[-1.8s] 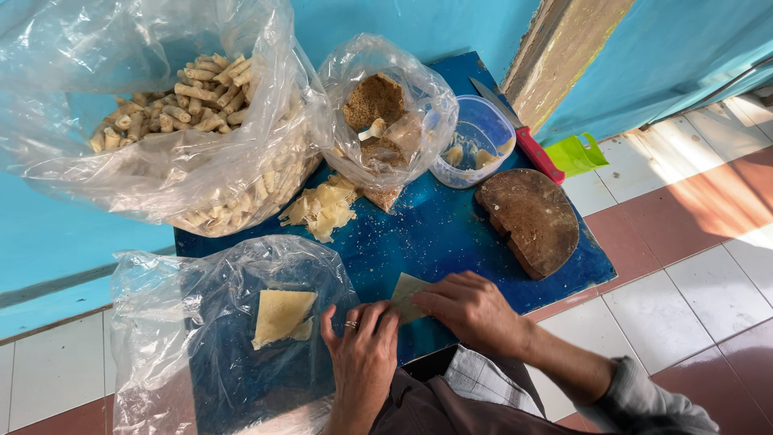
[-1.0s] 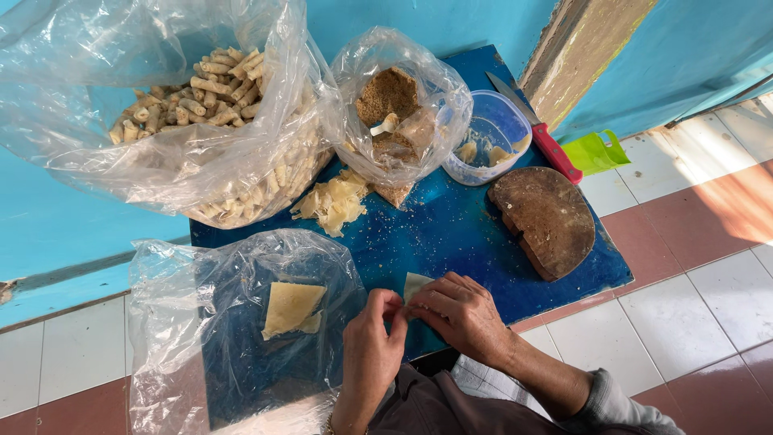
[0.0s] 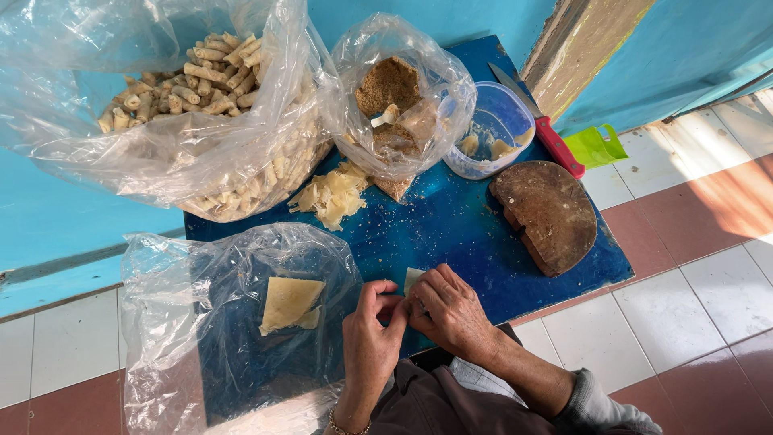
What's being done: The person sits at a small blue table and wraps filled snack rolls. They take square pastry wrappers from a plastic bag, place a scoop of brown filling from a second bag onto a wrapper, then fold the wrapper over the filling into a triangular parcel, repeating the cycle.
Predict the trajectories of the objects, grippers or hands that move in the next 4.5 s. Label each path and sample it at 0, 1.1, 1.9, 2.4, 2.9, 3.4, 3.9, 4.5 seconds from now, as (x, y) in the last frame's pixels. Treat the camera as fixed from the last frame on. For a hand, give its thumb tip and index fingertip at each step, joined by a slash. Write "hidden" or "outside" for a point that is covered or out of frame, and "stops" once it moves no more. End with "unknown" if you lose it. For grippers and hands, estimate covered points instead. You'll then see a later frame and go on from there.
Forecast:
left hand: (406, 302)/(393, 287) (397, 298)/(393, 295) (393, 316)/(391, 295) (400, 322)/(401, 301) stops
right hand: (412, 304)/(415, 295) (377, 218)/(377, 209) (486, 189)/(478, 163) (488, 183)/(476, 164) (439, 267)/(418, 261) (430, 287)/(396, 267) (430, 273)/(407, 258) (429, 269)/(409, 270)

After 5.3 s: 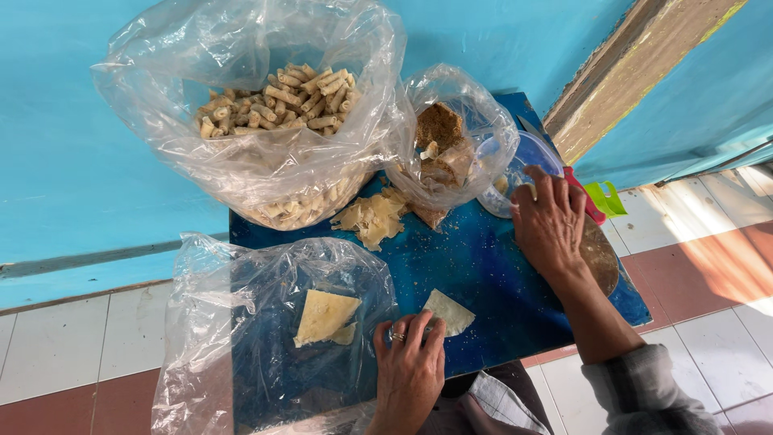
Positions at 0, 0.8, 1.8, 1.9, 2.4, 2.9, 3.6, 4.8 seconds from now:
small white plastic spoon: (429, 151) hidden (455, 136) (457, 137) (437, 127) (435, 132) (453, 143) (441, 144)
right hand: (511, 209)/(515, 195) (428, 123)/(431, 112) (459, 133)/(460, 133) (460, 134)/(461, 135) (432, 132)/(432, 129) (431, 142)/(440, 143) (462, 137)/(459, 141) (449, 137)/(449, 139)

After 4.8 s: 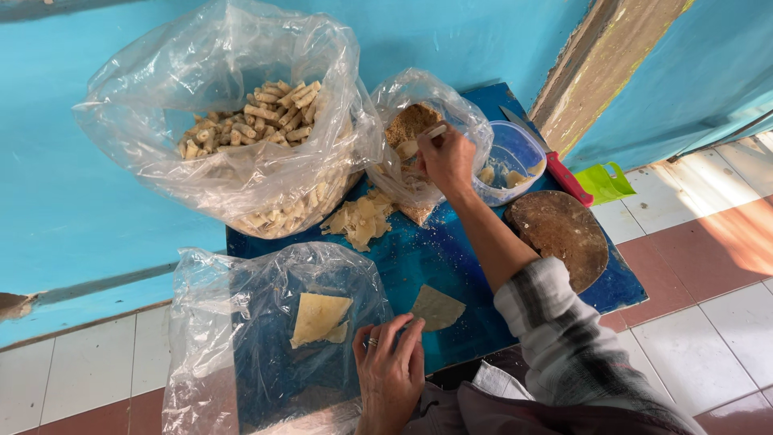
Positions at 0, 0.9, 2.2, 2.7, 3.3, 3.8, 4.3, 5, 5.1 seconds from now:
small white plastic spoon: (418, 143) (457, 300) (447, 168) (412, 158) stops
left hand: (416, 341)/(419, 323) (418, 332)/(418, 311) (410, 339)/(401, 327) (399, 322)/(388, 310) (419, 327)/(412, 325) (430, 328)/(420, 304) (424, 327)/(427, 314) (421, 315)/(420, 307) (425, 321)/(423, 309)
right hand: (423, 135)/(424, 137) (460, 305)/(458, 299) (468, 171)/(457, 165) (431, 193)/(427, 173) (457, 314)/(463, 305) (453, 312)/(456, 300) (444, 337)/(436, 311) (437, 321)/(433, 309) (436, 317)/(434, 306)

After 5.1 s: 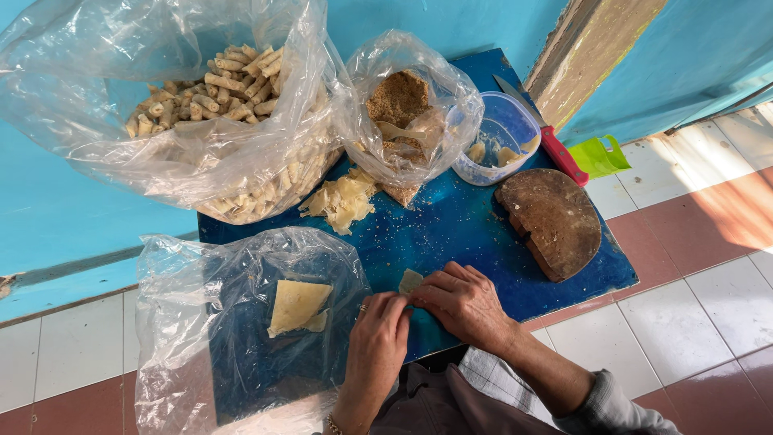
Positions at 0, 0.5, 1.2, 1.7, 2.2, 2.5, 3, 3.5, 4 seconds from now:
left hand: (407, 310)/(405, 298) (400, 299)/(399, 291) (401, 301)/(403, 288) (399, 298)/(401, 283) (400, 292)/(401, 277) (402, 290)/(402, 272) (401, 287)/(401, 273) (398, 287)/(396, 268) (402, 297)/(400, 300)
right hand: (418, 306)/(416, 294) (418, 302)/(418, 292) (414, 306)/(417, 290) (415, 293)/(412, 273) (421, 289)/(414, 273) (418, 286)/(413, 275) (416, 283)/(412, 270) (417, 281)/(408, 268) (420, 304)/(415, 288)

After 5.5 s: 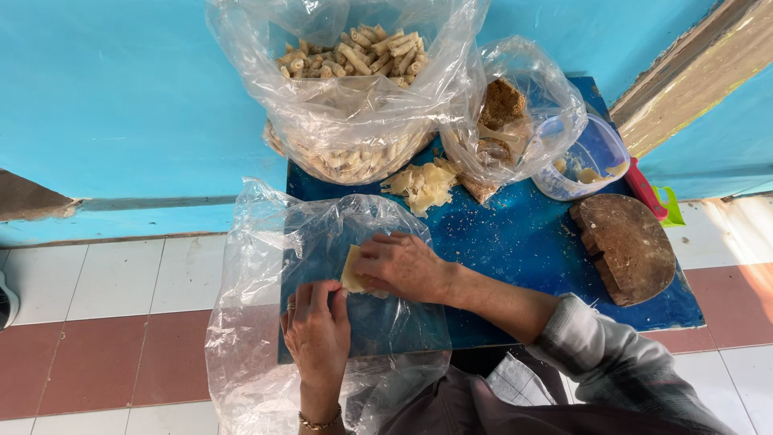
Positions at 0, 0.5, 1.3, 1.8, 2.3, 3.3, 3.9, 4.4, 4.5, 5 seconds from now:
thin pastry wrapper: (355, 271) (359, 269) (360, 271) (403, 228) (492, 286) (502, 292) stops
left hand: (343, 292)/(336, 288) (345, 280)/(341, 277) (377, 294)/(368, 269) (372, 289)/(365, 277) (487, 305)/(487, 292) (505, 320)/(502, 298) (504, 316)/(500, 297) stops
right hand: (371, 287)/(363, 272) (369, 272)/(369, 266) (365, 256)/(370, 251) (415, 226)/(410, 225) (523, 320)/(508, 294) (599, 152)/(571, 147) (594, 182)/(590, 178) (547, 269)/(518, 253) (536, 280)/(506, 264) (530, 283)/(505, 256)

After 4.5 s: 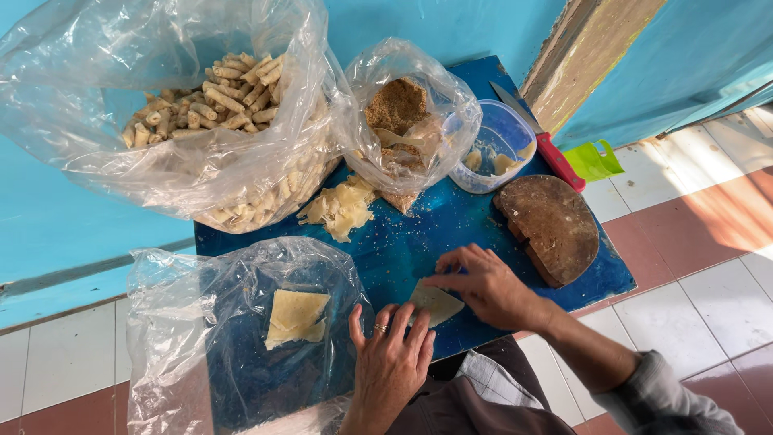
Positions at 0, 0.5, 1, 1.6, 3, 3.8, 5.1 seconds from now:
small white plastic spoon: (395, 140) (395, 140) (395, 140) (395, 140) (405, 131) (443, 300) (450, 304)
left hand: (432, 335)/(424, 314) (431, 334)/(423, 312) (431, 335)/(423, 314) (428, 334)/(422, 315) (427, 337)/(420, 319) (425, 323)/(413, 295) (423, 322)/(419, 308)
right hand: (459, 290)/(424, 282) (456, 292)/(425, 271) (469, 284)/(435, 269) (475, 312)/(439, 295) (420, 121)/(423, 128) (463, 302)/(459, 291) (477, 318)/(463, 302)

